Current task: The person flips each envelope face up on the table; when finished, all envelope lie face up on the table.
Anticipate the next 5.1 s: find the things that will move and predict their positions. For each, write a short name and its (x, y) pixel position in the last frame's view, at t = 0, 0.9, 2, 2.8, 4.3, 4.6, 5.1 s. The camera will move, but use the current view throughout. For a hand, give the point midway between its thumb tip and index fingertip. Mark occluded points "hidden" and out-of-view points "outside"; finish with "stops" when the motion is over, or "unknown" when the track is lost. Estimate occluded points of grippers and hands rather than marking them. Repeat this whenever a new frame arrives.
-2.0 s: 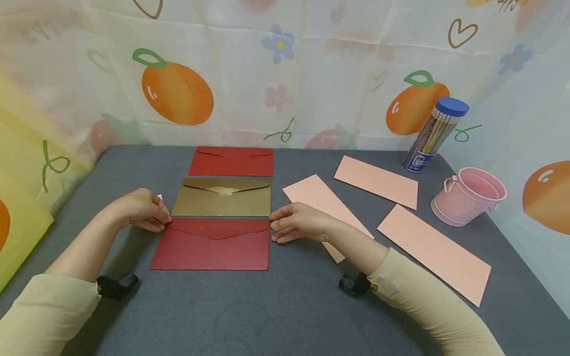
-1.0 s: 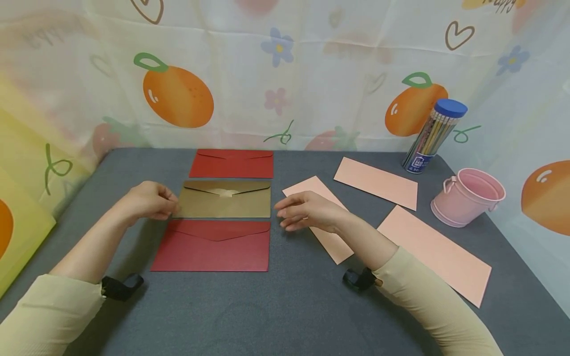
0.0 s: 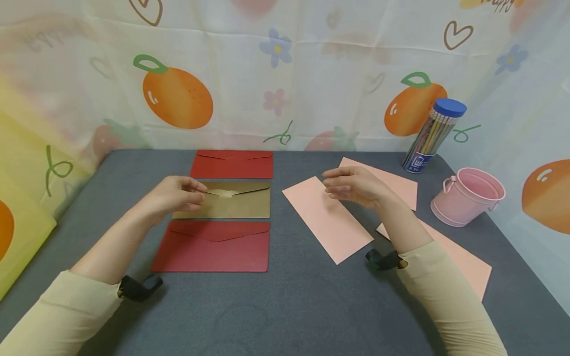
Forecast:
pink envelope: (327, 218) (327, 218) (327, 218) (328, 218) (317, 185) (323, 179) (337, 180)
left hand: (202, 193) (239, 197) (293, 215) (292, 215) (297, 210) (298, 214) (288, 208)
right hand: (321, 179) (332, 184) (329, 193) (329, 196) (327, 175) (329, 169) (340, 164)

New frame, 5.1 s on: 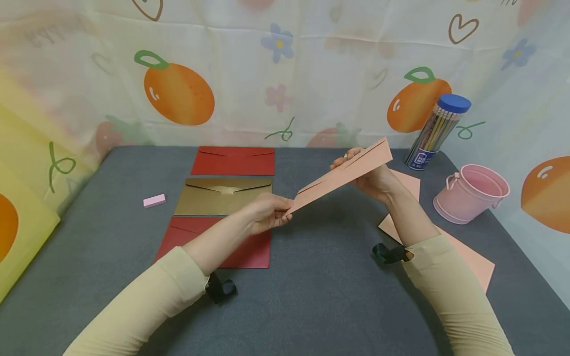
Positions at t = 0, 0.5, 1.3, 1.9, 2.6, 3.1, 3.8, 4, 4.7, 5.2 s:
pink envelope: (339, 177) (331, 167) (310, 153) (311, 148) (314, 152) (313, 167) (320, 200) (325, 213) (328, 240) (325, 242)
left hand: (290, 205) (278, 188) (259, 164) (262, 159) (266, 161) (260, 164) (267, 193) (271, 204) (272, 226) (271, 225)
right hand: (342, 161) (345, 150) (350, 149) (348, 151) (349, 155) (351, 164) (356, 191) (360, 200) (365, 222) (364, 225)

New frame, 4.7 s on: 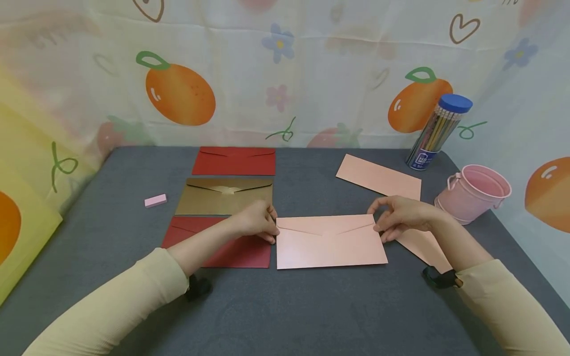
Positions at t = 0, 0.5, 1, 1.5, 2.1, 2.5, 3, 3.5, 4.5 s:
left hand: (273, 226) (271, 225) (271, 225) (270, 224) (269, 223) (270, 223) (273, 219) (292, 212) (354, 219)
right hand: (365, 223) (365, 225) (364, 225) (363, 225) (362, 223) (364, 219) (365, 212) (369, 200) (395, 202)

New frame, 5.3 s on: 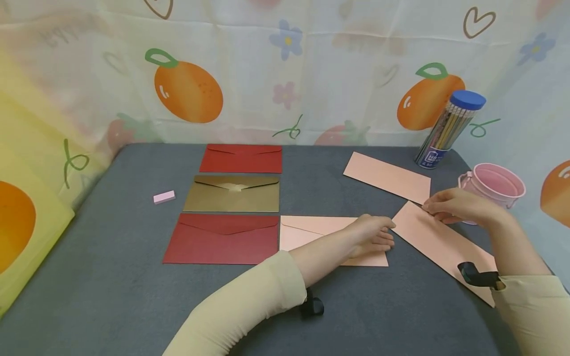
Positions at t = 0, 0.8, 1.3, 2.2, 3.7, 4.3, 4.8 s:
pink envelope: (448, 249) (448, 249) (446, 250) (439, 223) (379, 188) (350, 172) (344, 167)
left hand: (387, 227) (390, 226) (385, 225) (380, 222) (329, 180) (299, 170) (293, 168)
right hand: (415, 207) (414, 211) (414, 209) (411, 188) (392, 171) (395, 171) (390, 171)

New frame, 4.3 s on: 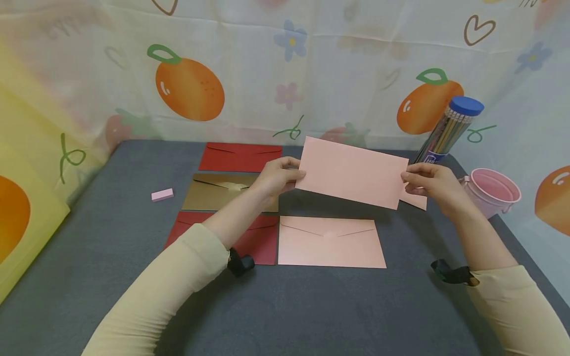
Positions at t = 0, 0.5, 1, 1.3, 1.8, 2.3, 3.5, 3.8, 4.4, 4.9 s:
pink envelope: (352, 173) (346, 169) (346, 172) (341, 179) (337, 186) (332, 190) (328, 198) stops
left hand: (301, 170) (294, 168) (291, 171) (288, 173) (286, 178) (282, 184) (279, 192) (279, 191) (279, 191) (276, 195)
right hand: (395, 174) (391, 174) (387, 181) (379, 184) (373, 190) (370, 192) (364, 203) stops

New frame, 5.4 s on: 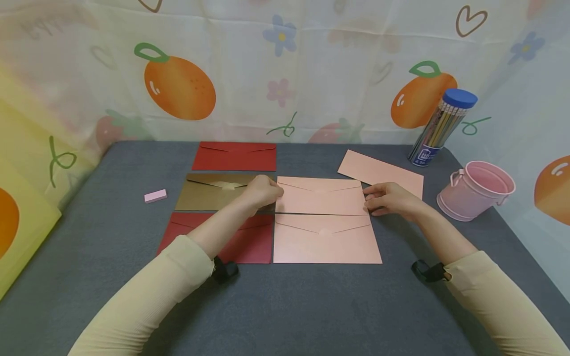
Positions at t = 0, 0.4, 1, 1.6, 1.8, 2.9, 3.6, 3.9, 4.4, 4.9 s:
left hand: (268, 194) (270, 196) (276, 201) (290, 180) (297, 173) (329, 161) (343, 162) (345, 162) (341, 161) (338, 162)
right hand: (357, 198) (357, 198) (357, 197) (366, 189) (375, 180) (409, 171) stops

